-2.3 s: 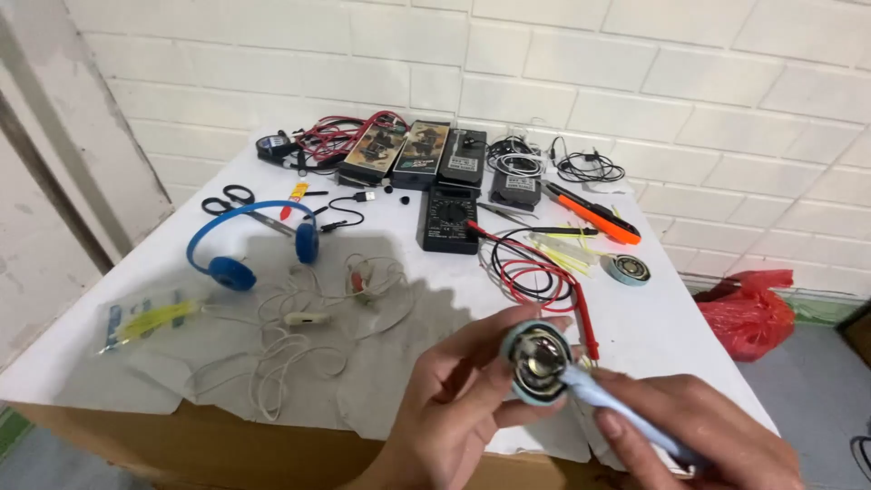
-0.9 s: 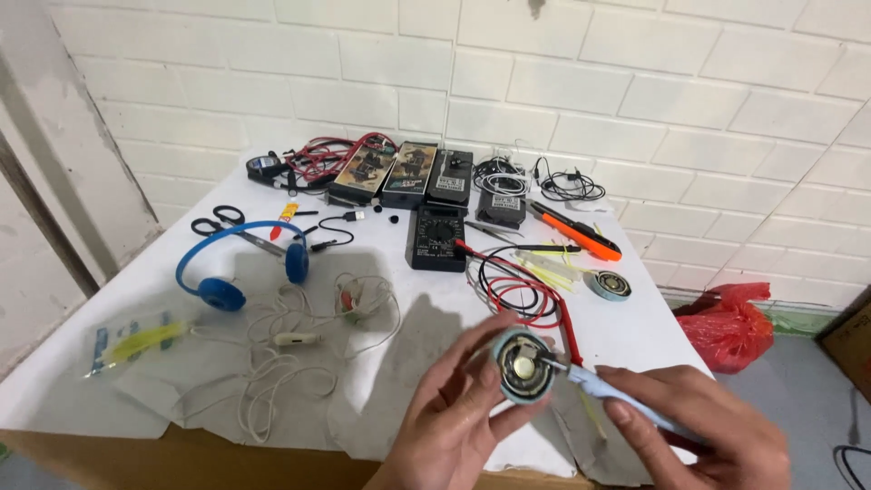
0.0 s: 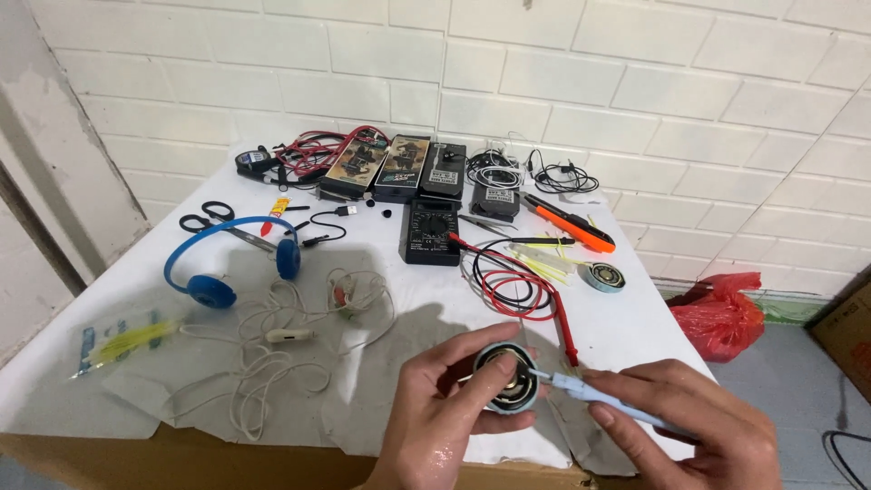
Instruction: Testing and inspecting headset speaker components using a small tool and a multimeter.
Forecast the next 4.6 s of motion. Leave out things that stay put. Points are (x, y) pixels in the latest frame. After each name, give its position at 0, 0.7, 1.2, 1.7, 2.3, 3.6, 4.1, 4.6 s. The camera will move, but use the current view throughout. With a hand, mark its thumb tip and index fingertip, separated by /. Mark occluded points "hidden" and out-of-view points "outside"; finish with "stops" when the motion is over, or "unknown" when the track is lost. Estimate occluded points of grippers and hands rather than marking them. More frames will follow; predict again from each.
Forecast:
left hand: (508, 356)/(520, 327) (487, 361)/(520, 325) (465, 348)/(512, 333) (474, 349)/(514, 325) (470, 343)/(498, 335) (505, 365)/(513, 328) (500, 375)/(509, 308) (498, 375)/(515, 324)
right hand: (590, 408)/(585, 376) (602, 424)/(597, 390) (603, 418)/(597, 386) (593, 419)/(588, 391) (578, 408)/(569, 384) (578, 413)/(571, 387) (599, 411)/(599, 380) (577, 421)/(583, 386)

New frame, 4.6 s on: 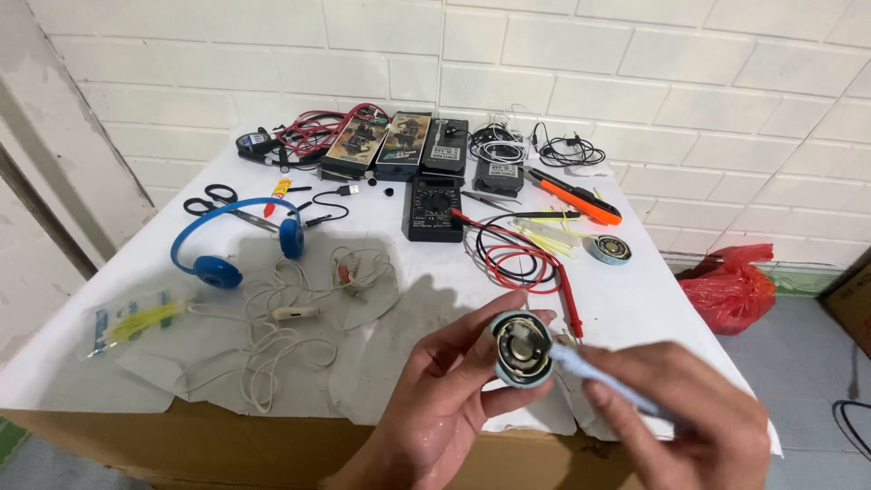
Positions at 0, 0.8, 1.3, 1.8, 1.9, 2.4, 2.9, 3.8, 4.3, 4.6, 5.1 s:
round light-blue headset speaker: (521, 348) (506, 337) (491, 337) (503, 345) (510, 355) (501, 342) (489, 327) (497, 330) (509, 365) (512, 368) (514, 377)
small tool with light-blue handle: (607, 382) (602, 372) (603, 381) (596, 382) (593, 382) (605, 384) (598, 370) (657, 354) (577, 384) (589, 394) (623, 396)
left hand: (501, 344)/(518, 295) (482, 333)/(502, 289) (460, 309)/(495, 304) (490, 325)/(495, 309) (500, 333)/(506, 316) (481, 333)/(497, 295) (473, 319)/(472, 292) (527, 359)/(514, 310) (504, 398)/(501, 343) (515, 391)/(511, 358) (534, 423)/(484, 365)
right hand: (580, 387)/(586, 353) (587, 372)/(592, 348) (597, 392)/(596, 359) (580, 389)/(580, 360) (580, 389)/(577, 359) (593, 387)/(592, 359) (594, 377)/(586, 341) (644, 345)/(652, 322) (580, 395)/(564, 375) (585, 405)/(572, 377) (613, 398)/(612, 380)

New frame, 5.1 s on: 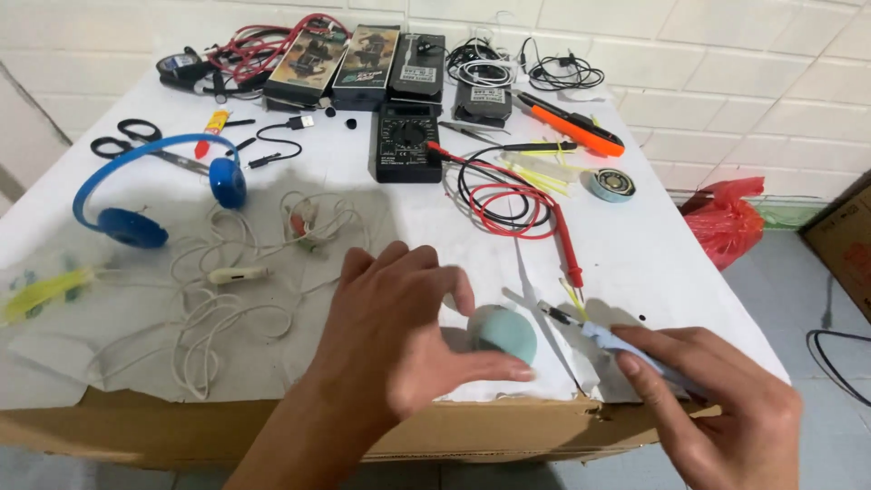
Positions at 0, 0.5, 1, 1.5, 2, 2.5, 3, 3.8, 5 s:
round light-blue headset speaker: (502, 338) (506, 341) (513, 337) (515, 351) (508, 336) (470, 332) (468, 332) (470, 332) (472, 339)
small tool with light-blue handle: (631, 355) (605, 403) (652, 360) (698, 360) (681, 368) (577, 376) (579, 390) (561, 364) (576, 365)
left hand: (526, 388)/(467, 325) (517, 388)/(502, 320) (523, 359)/(531, 314) (506, 372)/(544, 351) (525, 352)/(483, 329) (483, 380)/(471, 301) (536, 359)/(532, 329) (485, 377)/(470, 314) (466, 356)/(474, 318)
right hand: (620, 358)/(618, 336) (604, 411)/(587, 390) (655, 376)/(648, 339) (708, 371)/(698, 346) (689, 384)/(680, 351) (581, 389)/(565, 362) (585, 407)/(569, 371) (567, 377)/(552, 341) (576, 375)/(573, 348)

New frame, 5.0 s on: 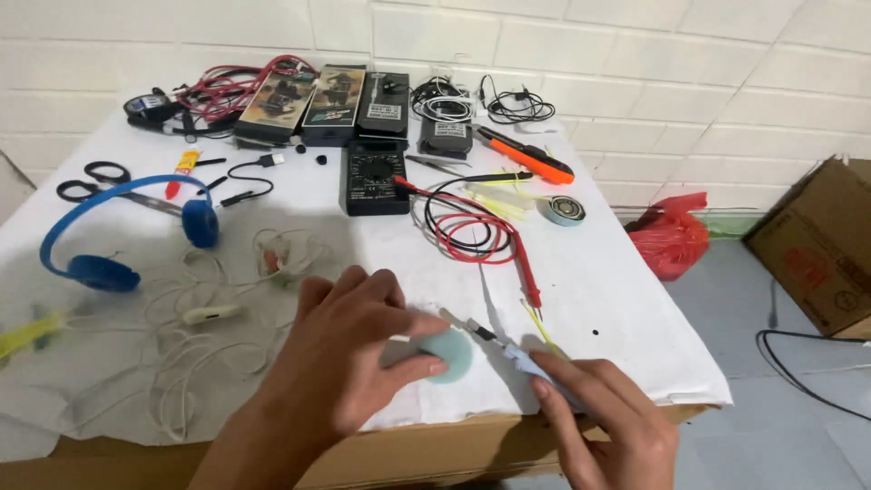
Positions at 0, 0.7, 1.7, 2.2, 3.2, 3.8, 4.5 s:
round light-blue headset speaker: (444, 354) (438, 350) (447, 350) (432, 329) (438, 353) stops
small tool with light-blue handle: (538, 372) (528, 382) (538, 408) (533, 412) (498, 384) (544, 358) (498, 390)
left hand: (439, 370)/(445, 334) (434, 367)/(438, 290) (470, 367)/(476, 344) (461, 384)/(517, 343) (435, 389)/(433, 336) (446, 404)/(447, 316) (439, 393)/(436, 335)
right hand: (538, 381)/(534, 356) (537, 391)/(526, 368) (548, 425)/(538, 386) (542, 426)/(531, 395) (496, 392)/(489, 365) (545, 362)/(540, 342) (499, 404)/(491, 373)

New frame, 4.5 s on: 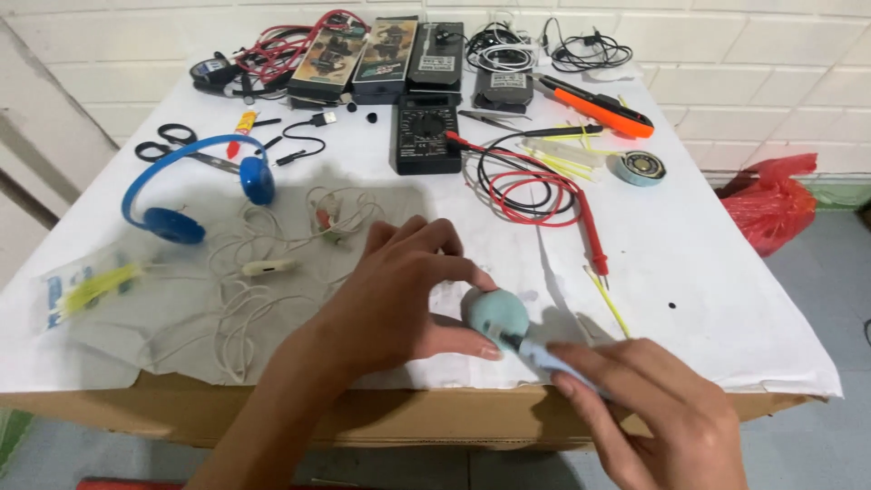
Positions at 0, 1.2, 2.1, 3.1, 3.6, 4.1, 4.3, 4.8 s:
round light-blue headset speaker: (495, 316) (495, 310) (494, 315) (491, 330) (493, 332) (492, 327) (476, 273) (453, 233)
small tool with light-blue handle: (559, 365) (564, 374) (538, 377) (540, 374) (566, 393) (577, 380) (591, 272) (529, 198)
left hand: (493, 363)/(491, 303) (481, 352)/(489, 296) (483, 302)/(485, 300) (501, 321)/(466, 298) (502, 323)/(463, 311) (479, 364)/(519, 311) (475, 301)/(471, 259) (456, 265)/(462, 215)
right hand: (560, 380)/(552, 346) (557, 386)/(550, 352) (541, 398)/(531, 362) (551, 397)/(539, 362) (570, 411)/(561, 377) (575, 395)/(555, 359) (582, 291)/(574, 270) (513, 217)/(497, 203)

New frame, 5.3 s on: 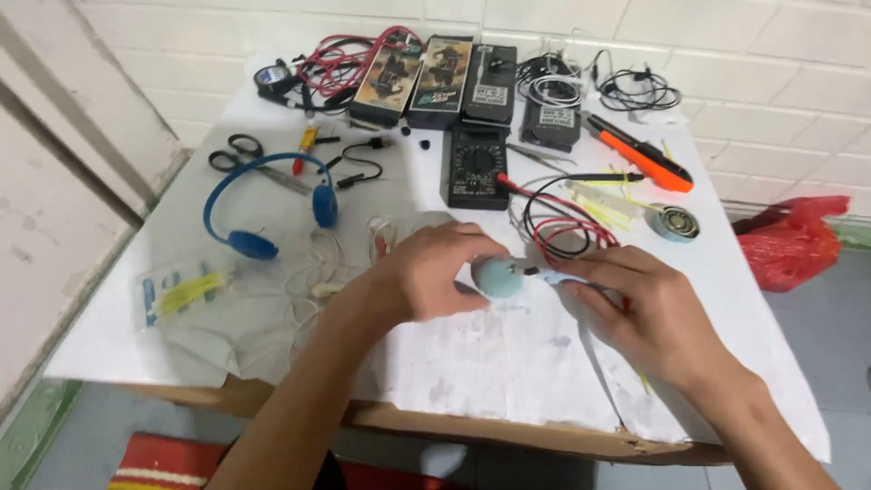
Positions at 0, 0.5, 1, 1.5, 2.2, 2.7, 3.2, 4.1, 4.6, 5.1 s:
round light-blue headset speaker: (498, 276) (499, 294) (496, 298) (498, 296) (504, 299) (520, 296) (539, 284) (293, 213) (263, 197) (500, 332)
small tool with light-blue handle: (576, 280) (577, 311) (577, 311) (576, 304) (586, 295) (629, 280) (677, 321) (716, 310) (524, 322) hidden
left hand: (483, 303)/(506, 268) (497, 324)/(489, 278) (497, 329)/(495, 285) (495, 323)/(501, 269) (491, 320)/(510, 258) (523, 327)/(523, 288) (518, 297)/(566, 234) (319, 231)/(296, 173) (262, 221)/(244, 165) (454, 384)/(487, 280)
right hand: (571, 293)/(554, 262) (567, 319)/(554, 299) (574, 322)/(561, 304) (565, 313)/(558, 296) (577, 300)/(568, 282) (626, 276)/(615, 267) (631, 323)/(625, 289) (708, 321)/(691, 298) (523, 334)/(518, 303) (564, 355)/(535, 323)

